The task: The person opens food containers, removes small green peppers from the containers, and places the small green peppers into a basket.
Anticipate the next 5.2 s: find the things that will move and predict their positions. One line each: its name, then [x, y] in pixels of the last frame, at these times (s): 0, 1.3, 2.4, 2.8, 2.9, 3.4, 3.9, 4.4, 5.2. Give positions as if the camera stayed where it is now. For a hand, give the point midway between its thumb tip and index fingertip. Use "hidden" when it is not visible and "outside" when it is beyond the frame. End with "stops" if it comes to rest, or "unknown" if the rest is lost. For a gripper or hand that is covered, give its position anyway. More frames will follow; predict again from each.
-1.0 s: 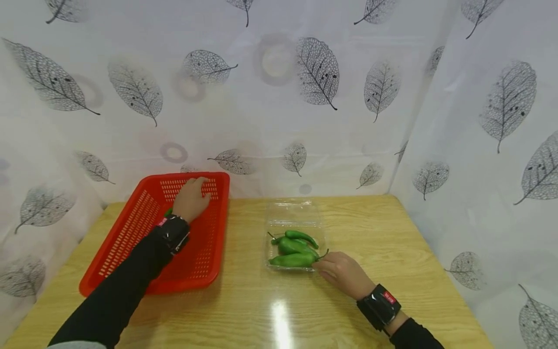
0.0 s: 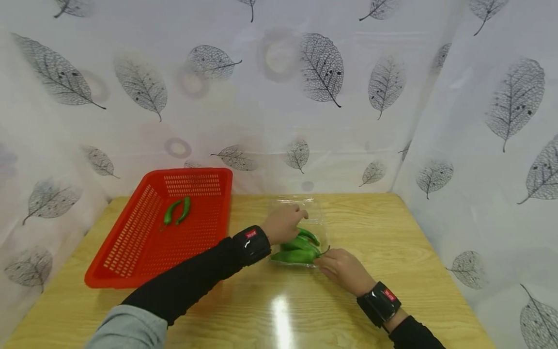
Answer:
slim curved green pepper: [305, 234] [310, 236] [308, 239] [308, 239] [308, 239] [302, 235] [302, 237] [300, 226] [249, 188]
left hand: [302, 224] [304, 235] [301, 236] [300, 239] [300, 239] [293, 238] [292, 239] [290, 229] [243, 194]

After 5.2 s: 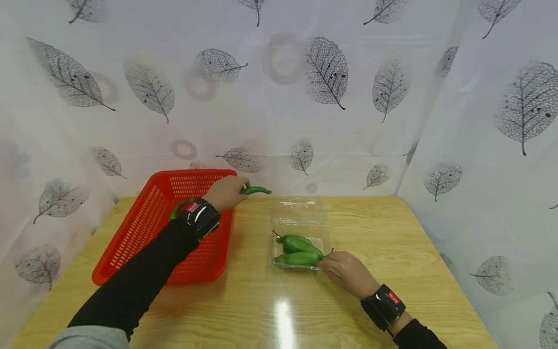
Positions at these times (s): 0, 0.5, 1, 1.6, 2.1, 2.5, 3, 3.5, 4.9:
slim curved green pepper: [254, 189] [224, 184] [207, 186] [205, 198] [203, 202] [204, 205] [204, 205] hidden [200, 209]
left hand: [248, 195] [218, 189] [201, 194] [200, 205] [197, 211] [198, 215] [197, 216] [205, 197] [305, 253]

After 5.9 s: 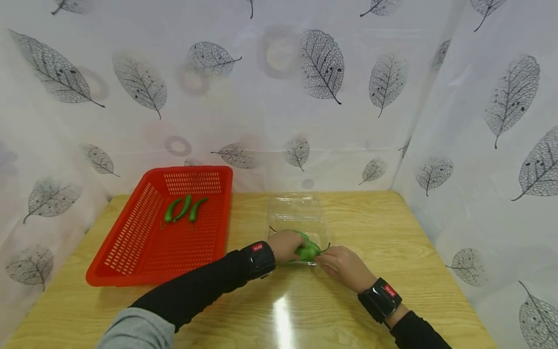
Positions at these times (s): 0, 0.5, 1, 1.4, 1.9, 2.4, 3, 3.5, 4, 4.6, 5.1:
large light green pepper: [303, 253] [303, 253] [304, 253] [303, 253] [304, 254] [304, 253] [303, 250] [301, 241] [296, 231] [267, 217] [241, 207]
left hand: [301, 257] [302, 257] [301, 258] [301, 257] [302, 258] [303, 257] [304, 253] [303, 246] [298, 236] [269, 222] [242, 210]

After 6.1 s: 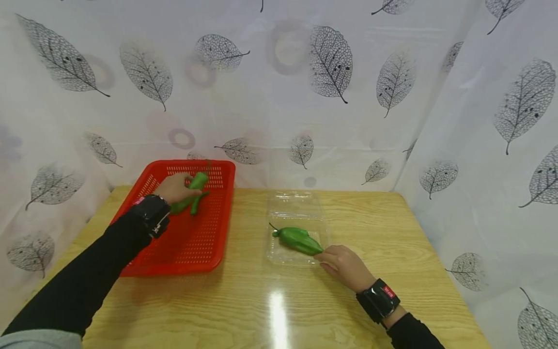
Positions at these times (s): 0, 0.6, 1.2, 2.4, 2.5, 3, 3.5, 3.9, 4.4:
large light green pepper: [196, 184] [201, 195] [206, 204] [211, 207] stops
left hand: [195, 186] [202, 198] [208, 205] [214, 206] stops

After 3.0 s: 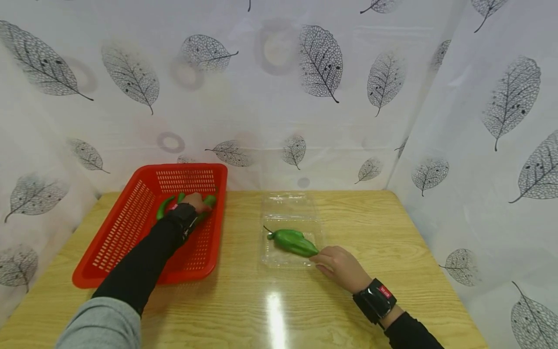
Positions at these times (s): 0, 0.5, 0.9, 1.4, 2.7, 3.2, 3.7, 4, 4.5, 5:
plump green pepper: [294, 241] [294, 241] [294, 241] [294, 241] [294, 241] [294, 241] [294, 241] [294, 241] [304, 250] [303, 251]
left hand: [205, 210] [206, 210] [207, 211] [205, 210] [273, 193] [301, 226] [306, 242] [304, 244] [303, 246] [302, 249]

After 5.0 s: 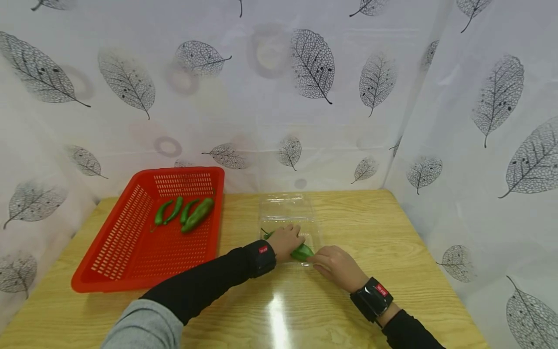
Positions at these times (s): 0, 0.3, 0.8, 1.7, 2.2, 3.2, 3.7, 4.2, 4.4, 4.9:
plump green pepper: [298, 250] [297, 250] [295, 251] [298, 247] [297, 244] [295, 238] [292, 231] [292, 229] [291, 230] [277, 225]
left hand: [300, 250] [297, 252] [296, 252] [295, 246] [295, 244] [292, 238] [291, 233] [292, 232] [292, 233] [278, 228]

